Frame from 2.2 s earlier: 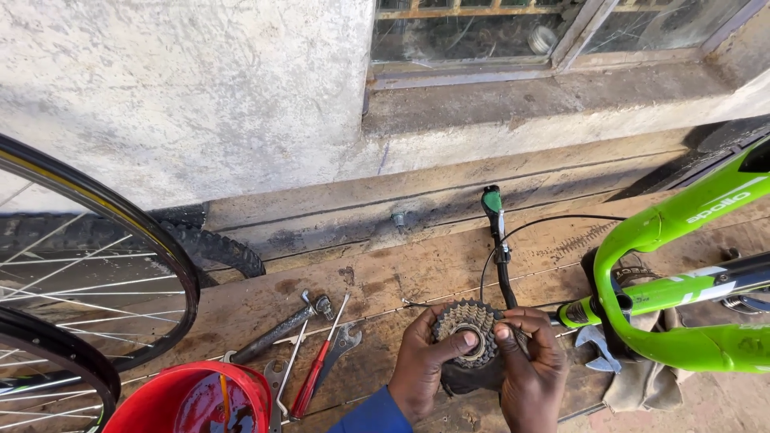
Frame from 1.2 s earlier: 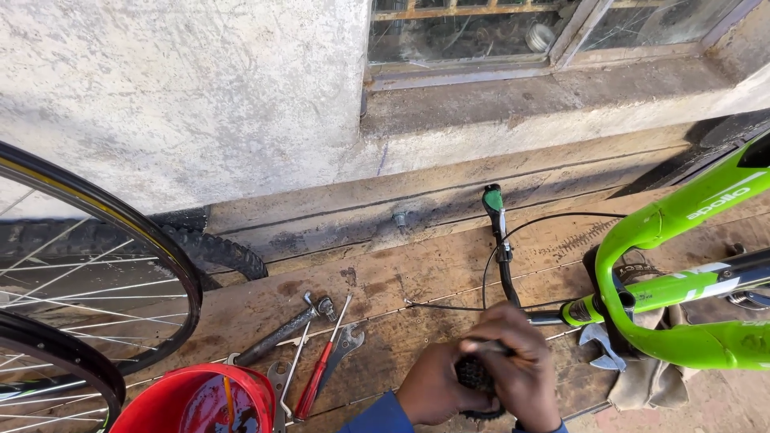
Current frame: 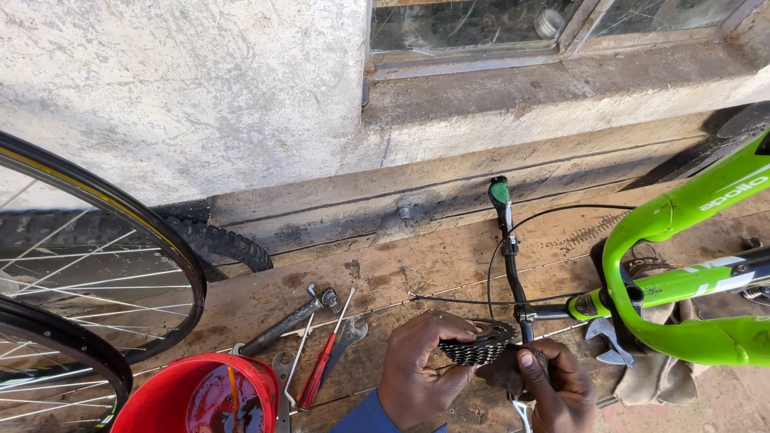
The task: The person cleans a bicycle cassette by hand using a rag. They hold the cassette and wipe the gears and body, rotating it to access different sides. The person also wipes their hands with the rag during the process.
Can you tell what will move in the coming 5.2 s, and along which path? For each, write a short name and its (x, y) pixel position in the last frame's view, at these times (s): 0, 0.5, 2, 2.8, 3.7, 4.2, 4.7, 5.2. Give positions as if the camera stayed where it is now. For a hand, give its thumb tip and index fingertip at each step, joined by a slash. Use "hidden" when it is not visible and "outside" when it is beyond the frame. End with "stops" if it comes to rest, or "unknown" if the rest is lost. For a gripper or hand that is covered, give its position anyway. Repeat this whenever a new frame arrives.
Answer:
metal bicycle cassette: (474, 348) (459, 323) (448, 329) (461, 341) (469, 342) (465, 364) (476, 342) (469, 346)
dirty brown rag: (505, 368) (492, 377) (470, 378) (488, 370) (478, 382) (497, 382) (489, 388) (482, 386)
left hand: (476, 355)/(468, 337) (456, 332)/(441, 296) (441, 329)/(414, 316) (461, 341)/(430, 317) (477, 348)/(470, 322) (484, 381)/(472, 355) (491, 348)/(465, 315) (484, 352)/(478, 324)
right hand: (523, 355)/(524, 356) (490, 362)/(493, 362) (460, 373)/(468, 375) (487, 355)/(492, 360) (502, 338)/(506, 336) (479, 360)/(480, 358) (510, 343)/(509, 339) (504, 359)/(505, 345)

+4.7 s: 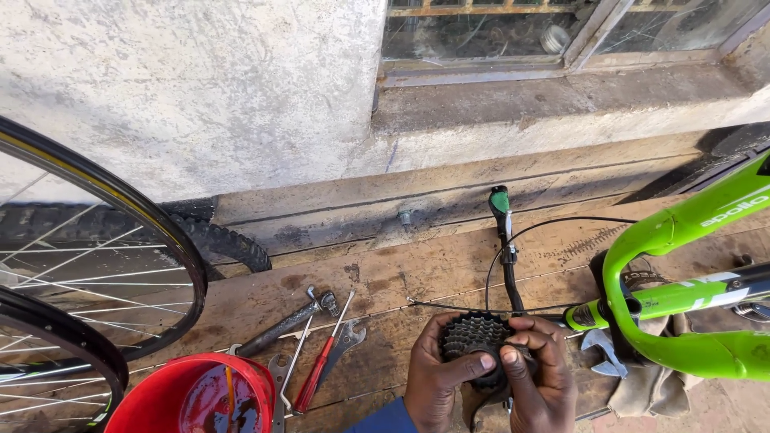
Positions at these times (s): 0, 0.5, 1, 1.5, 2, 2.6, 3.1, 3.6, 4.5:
metal bicycle cassette: (476, 346) (472, 351) (470, 358) (460, 345) (471, 348) (422, 335) (417, 335) (410, 332) (410, 332)
dirty brown rag: (487, 393) (481, 390) (486, 396) (521, 353) (515, 367) (490, 368) (493, 366) (467, 372) (485, 380)
left hand: (491, 353)/(464, 320) (485, 356)/(478, 329) (495, 377)/(467, 372) (485, 358)/(479, 318) (482, 359)/(485, 330) (437, 342)/(422, 327) (415, 326)/(421, 323) (455, 334)/(461, 349) (411, 306)/(481, 324)
right hand: (509, 349)/(508, 344) (503, 364)/(504, 351) (489, 370)/(494, 362) (568, 357)/(567, 344) (540, 352)/(537, 340) (528, 364)/(519, 354) (530, 359)/(522, 345) (489, 364)/(504, 342) (525, 354)/(521, 396)

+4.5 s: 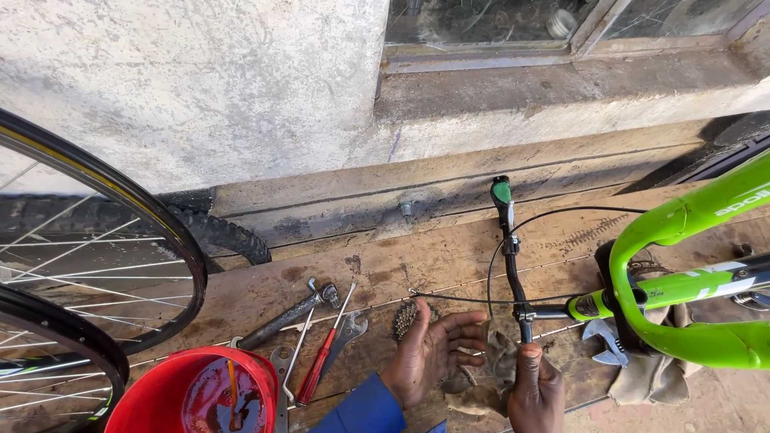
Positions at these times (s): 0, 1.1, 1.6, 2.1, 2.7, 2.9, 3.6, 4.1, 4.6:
metal bicycle cassette: (411, 321) (411, 321) (411, 321) (411, 321) (411, 321) (411, 321) (423, 327) (426, 326) (432, 327)
dirty brown rag: (491, 373) (485, 357) (493, 350) (458, 365) (459, 388) (479, 389) (422, 384) (428, 386) (421, 389)
left hand: (417, 300)/(488, 317) (463, 339)/(498, 362) (469, 356)/(455, 364) (454, 348)/(455, 363) (460, 356)/(443, 377) (411, 318)/(413, 315) (418, 348)/(418, 318) (416, 348)/(422, 323) (417, 340)/(422, 323)
right hand: (532, 347)/(527, 389) (514, 353)/(516, 330) (526, 353)/(539, 341) (533, 371)/(536, 356) (469, 377)/(472, 390) (497, 359)/(494, 371) (426, 347)/(420, 334) (424, 344)/(418, 344) (423, 347)/(422, 348)

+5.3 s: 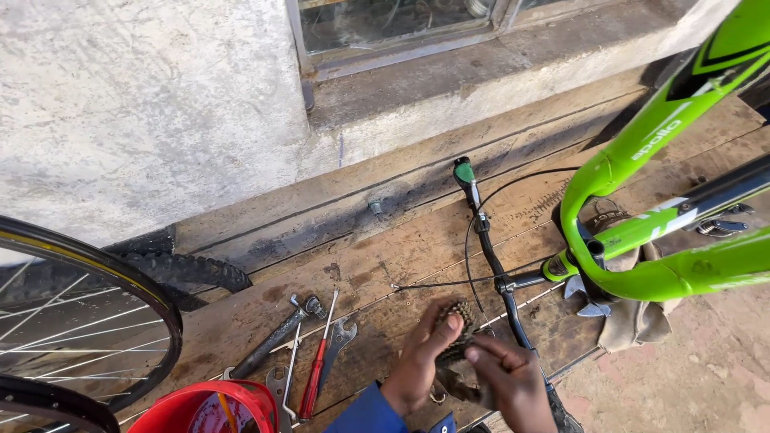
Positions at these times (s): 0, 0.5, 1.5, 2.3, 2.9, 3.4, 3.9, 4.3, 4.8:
metal bicycle cassette: (455, 325) (479, 388) (480, 390) (551, 427) (535, 400) (547, 425) (496, 387) (516, 374) (585, 400)
dirty brown rag: (461, 374) outside (469, 432) outside outside outside (522, 425) (491, 423) (506, 427)
left hand: (456, 320)/(469, 310) (451, 378)/(475, 328) (449, 369)/(461, 350) outside/(498, 391) (506, 404)/(481, 407) (516, 424)/(479, 424) (468, 371)/(442, 379) (469, 366)/(467, 382) (554, 422)/(528, 405)
right hand: (470, 354)/(456, 345) (488, 378)/(462, 365) (474, 401)/(479, 394) (533, 408)/(531, 413) (523, 388)/(519, 395) (535, 381)/(532, 386) (571, 383)/(561, 372) (521, 385)/(509, 359) (533, 392)/(526, 365)

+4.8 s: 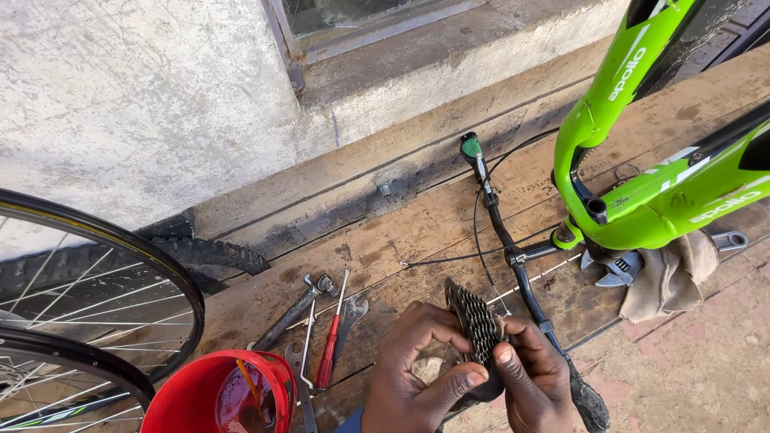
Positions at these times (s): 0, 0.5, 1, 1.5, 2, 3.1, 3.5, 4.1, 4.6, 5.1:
metal bicycle cassette: (474, 324) (495, 336) (514, 358) (500, 349) (457, 308) (430, 282) (445, 292) (462, 305) (465, 311) (470, 317)
dirty brown rag: (479, 385) (461, 385) (540, 367) (533, 356) (496, 382) (454, 379) (458, 370) (461, 372) (466, 372) (467, 378)
left hand: (488, 362)/(471, 352) (503, 403)/(492, 382) (515, 411)/(493, 411) (503, 421)/(479, 359) (471, 340)/(467, 311) (447, 307)/(442, 334) (438, 314)/(437, 338) (438, 313)/(431, 336) (434, 312)/(417, 339) (440, 316)/(424, 344)
right hand: (503, 350)/(499, 325) (503, 382)/(504, 337) (511, 387)/(521, 366) (507, 370)/(525, 360) (530, 341)/(515, 335) (484, 344)/(495, 315) (483, 360)/(496, 360) (468, 347)/(475, 371) (486, 347)/(494, 370) (477, 367)/(480, 374)

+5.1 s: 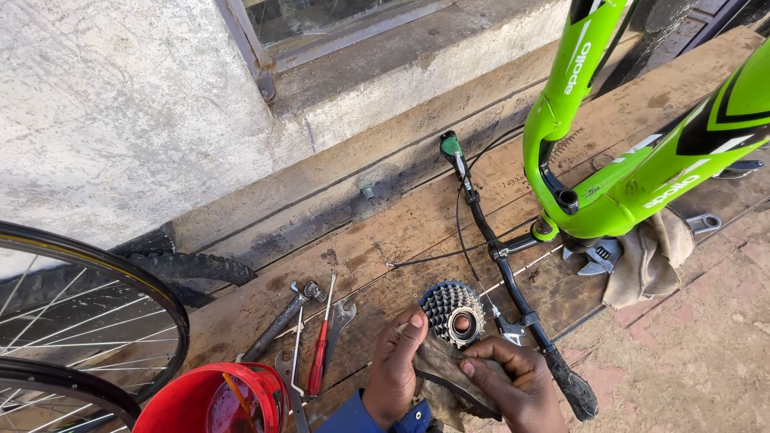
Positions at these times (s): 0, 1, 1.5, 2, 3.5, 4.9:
metal bicycle cassette: (452, 314) (458, 324) (456, 336) (451, 340) (444, 315) (467, 331)
dirty brown rag: (452, 375) (464, 383) (468, 382) (458, 377) (448, 394) (472, 388)
left hand: (422, 315)/(409, 344) (440, 330)/(421, 343) (432, 327)/(418, 336) (431, 323)/(413, 334) (428, 320)/(420, 304) (463, 354)/(457, 321)
right hand: (462, 364)/(466, 370) (482, 347)/(497, 370) (483, 359)/(494, 385) (481, 336)/(482, 348) (464, 369)/(457, 376) (487, 343)/(490, 344)

